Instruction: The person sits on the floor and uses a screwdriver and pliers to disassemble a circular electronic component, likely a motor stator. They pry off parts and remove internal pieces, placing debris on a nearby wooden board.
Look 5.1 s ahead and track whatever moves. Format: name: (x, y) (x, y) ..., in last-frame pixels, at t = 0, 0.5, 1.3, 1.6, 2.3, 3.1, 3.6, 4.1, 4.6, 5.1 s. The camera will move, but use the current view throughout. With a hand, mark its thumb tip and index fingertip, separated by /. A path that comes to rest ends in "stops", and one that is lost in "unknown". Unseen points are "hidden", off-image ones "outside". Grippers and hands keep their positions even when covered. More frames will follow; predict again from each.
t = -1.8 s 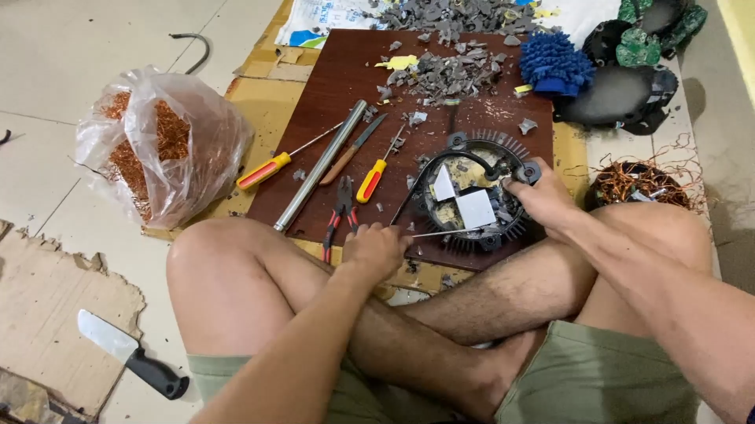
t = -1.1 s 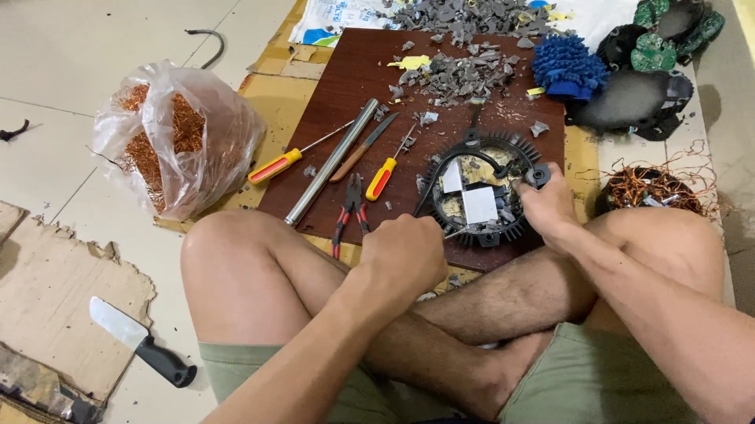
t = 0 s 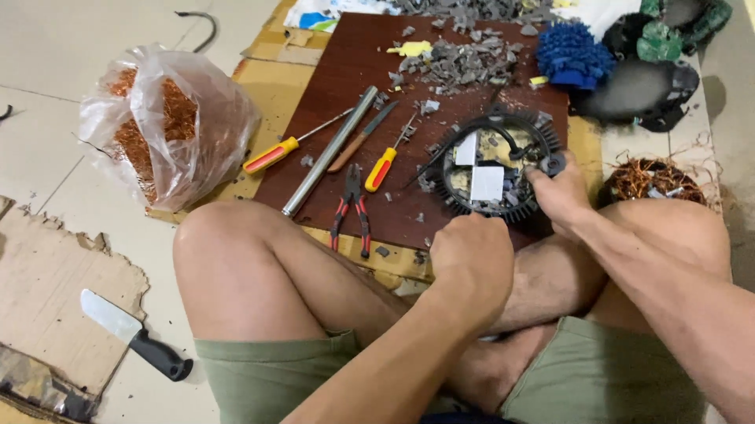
round black finned motor housing: (494, 165) (485, 179) (480, 196) stops
long screwdriver with dark blue handle: (449, 234) (436, 235) (434, 246) (434, 246) (426, 239) (418, 233) (443, 232) (445, 236) (448, 240) (439, 246)
left hand: (483, 246)/(483, 255) (412, 259)/(425, 259) (410, 280)/(418, 278) (412, 280)/(419, 278) (445, 228)/(455, 243) (410, 236)/(418, 234) (416, 234)/(413, 240) (427, 257)/(428, 263) (430, 285)/(442, 283) (422, 276)/(425, 275)
right hand: (526, 170)/(541, 165) (512, 169)/(535, 166) (515, 148)/(528, 176) (514, 148)/(527, 178) (515, 150)/(531, 169) (512, 145)/(524, 163) (516, 150)/(527, 170) (515, 147)/(528, 167) (510, 143)/(541, 143) (511, 144)/(543, 144)

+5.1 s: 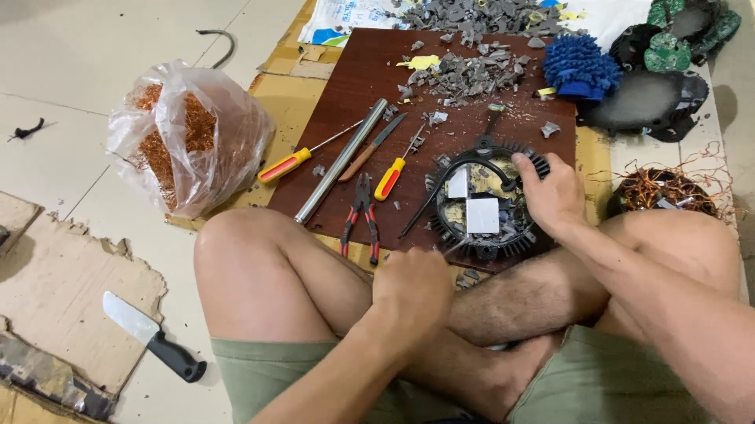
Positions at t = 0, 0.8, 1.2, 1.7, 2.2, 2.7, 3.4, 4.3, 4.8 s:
round black finned motor housing: (490, 200) (486, 189) (487, 191) (489, 191) (499, 187) (500, 191) (504, 187) (507, 189) (514, 188)
long screwdriver with dark blue handle: (446, 253) (434, 257) (438, 249) (442, 254) (438, 239) (440, 223) (448, 239) (449, 223) (450, 232)
left hand: (429, 283)/(432, 282) (426, 269)/(434, 268) (428, 262)/(420, 266) (435, 264)/(440, 267) (433, 254)/(436, 246) (417, 236)/(420, 238) (446, 248)/(456, 259) (430, 248)/(437, 252) (447, 236)/(446, 264)
right hand: (517, 153)/(550, 153) (523, 154)/(541, 163) (518, 152)/(540, 149) (497, 142)/(511, 140) (510, 141)/(527, 141) (507, 143)/(523, 149) (514, 140)/(532, 145) (515, 142)/(528, 141) (526, 143)/(539, 149)

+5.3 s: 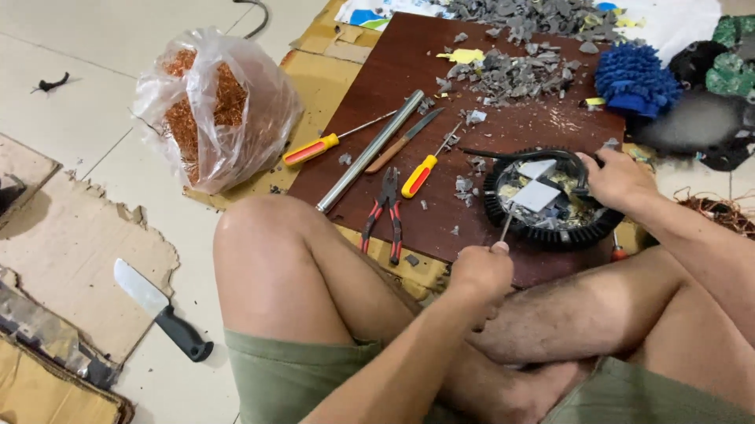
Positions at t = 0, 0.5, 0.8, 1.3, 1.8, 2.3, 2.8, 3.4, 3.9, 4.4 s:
round black finned motor housing: (550, 198) (536, 225) (538, 220) (538, 219) (524, 224) (529, 225) (528, 221) (533, 224) (526, 217) (532, 223)
long screwdriver with dark blue handle: (503, 238) (482, 249) (486, 252) (500, 247) (466, 246) (482, 259) (479, 246) (464, 242) (451, 239) (441, 227)
left hand: (497, 243)/(499, 268) (472, 266)/(462, 278) (482, 258)/(492, 276) (515, 264)/(518, 279) (463, 254)/(468, 276) (459, 269)/(451, 282) (466, 265)/(457, 280) (496, 247)/(485, 248) (456, 252)/(427, 257) (444, 234)/(427, 230)
right hand: (580, 151)/(595, 159) (586, 191)/(602, 197) (597, 190)/(613, 199) (605, 201)/(616, 212) (573, 207)/(580, 220) (582, 207)/(595, 212) (574, 175)/(584, 190) (583, 191)/(585, 217) (550, 187)/(576, 197) (551, 205)/(582, 202)

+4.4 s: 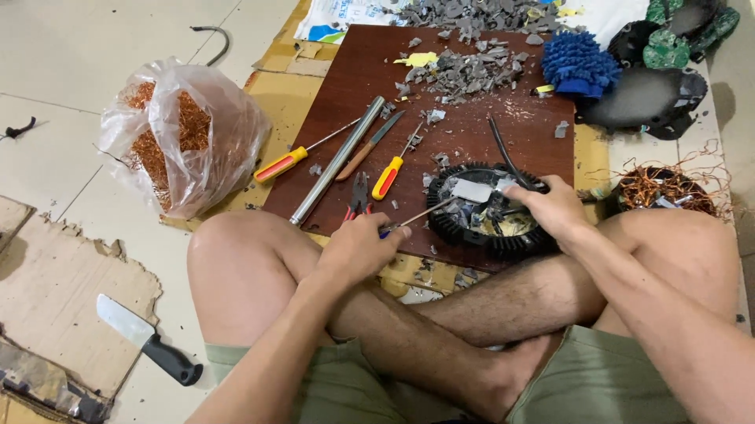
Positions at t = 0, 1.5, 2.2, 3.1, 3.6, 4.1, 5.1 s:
long screwdriver with dark blue handle: (403, 224) hidden (416, 238) (394, 213) (410, 213) (421, 216) (413, 197)
left hand: (405, 230)/(392, 229) (433, 225)/(435, 237) (420, 243)/(400, 252) (393, 203)/(374, 216) (406, 203)/(402, 218) (411, 217)/(401, 235) (406, 194)/(397, 200)
right hand: (506, 191)/(536, 184) (527, 181)/(548, 183) (500, 153)/(522, 164) (487, 167)/(506, 189) (530, 162)/(539, 172) (466, 213)/(477, 184) (427, 249)/(418, 238)

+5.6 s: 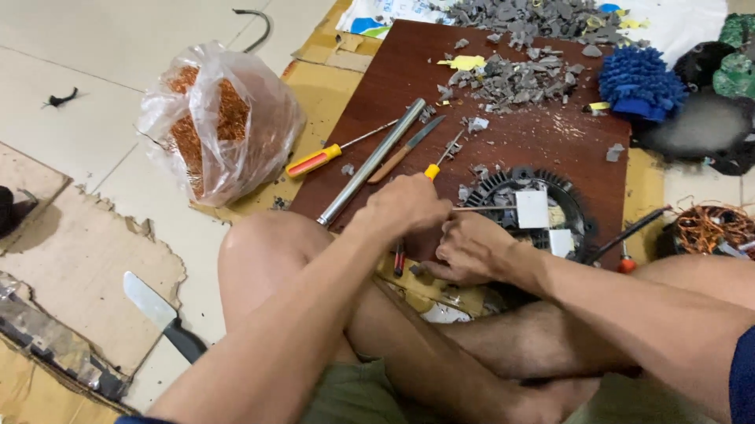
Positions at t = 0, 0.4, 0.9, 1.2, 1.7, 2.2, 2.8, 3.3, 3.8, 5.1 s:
round black finned motor housing: (525, 224) (541, 228) (543, 224) (561, 221) (542, 227) (540, 229) stops
long screwdriver with dark blue handle: (457, 210) (462, 205) (469, 199) (474, 207) (485, 221) (498, 260) (491, 265) (463, 263) (473, 257) (497, 273)
left hand: (448, 209)/(425, 204) (485, 208)/(487, 213) (469, 192)/(445, 198) (515, 200)/(507, 206) (478, 215)/(444, 221) (469, 255)/(459, 255) (481, 266)/(457, 274) (455, 249)/(434, 255) (470, 241)/(446, 256) (489, 282)/(468, 281)
right hand: (423, 266)/(453, 259) (415, 253)/(440, 246) (427, 255)/(446, 246) (418, 235)/(430, 224) (461, 268)/(465, 262) (590, 187)/(603, 202) (590, 192)/(599, 208) (581, 188)/(596, 199) (581, 188)/(593, 203) (552, 273)/(573, 234)

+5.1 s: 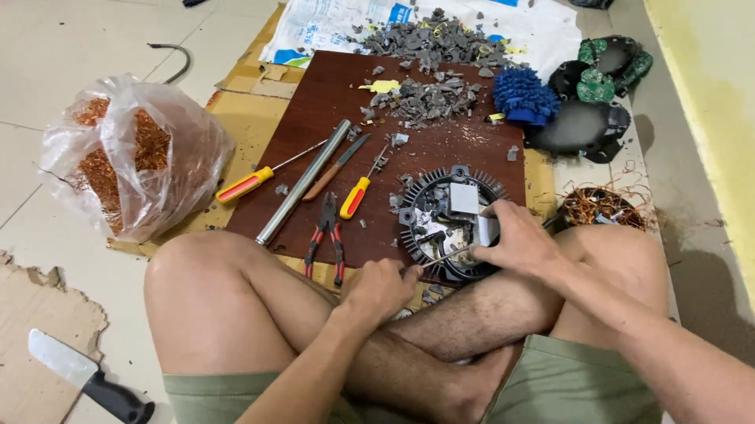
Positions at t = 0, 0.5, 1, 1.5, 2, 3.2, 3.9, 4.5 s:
long screwdriver with dark blue handle: (426, 265) (425, 267) (425, 266) (429, 262) (436, 258) (433, 251) (440, 245) (447, 239)
left hand: (419, 273)/(403, 277) (417, 272)/(402, 276) (416, 273)/(399, 277) (422, 267)/(405, 276) (433, 267)/(417, 282) (422, 255)/(404, 265) (497, 256)/(475, 262) (442, 242)/(426, 249)
right hand: (473, 258)/(485, 222) (471, 252)/(486, 225) (481, 234)/(491, 223) (505, 183)/(511, 184) (501, 180)/(511, 188) (503, 184)/(513, 193) (504, 186)/(510, 196) (491, 182)/(505, 193)

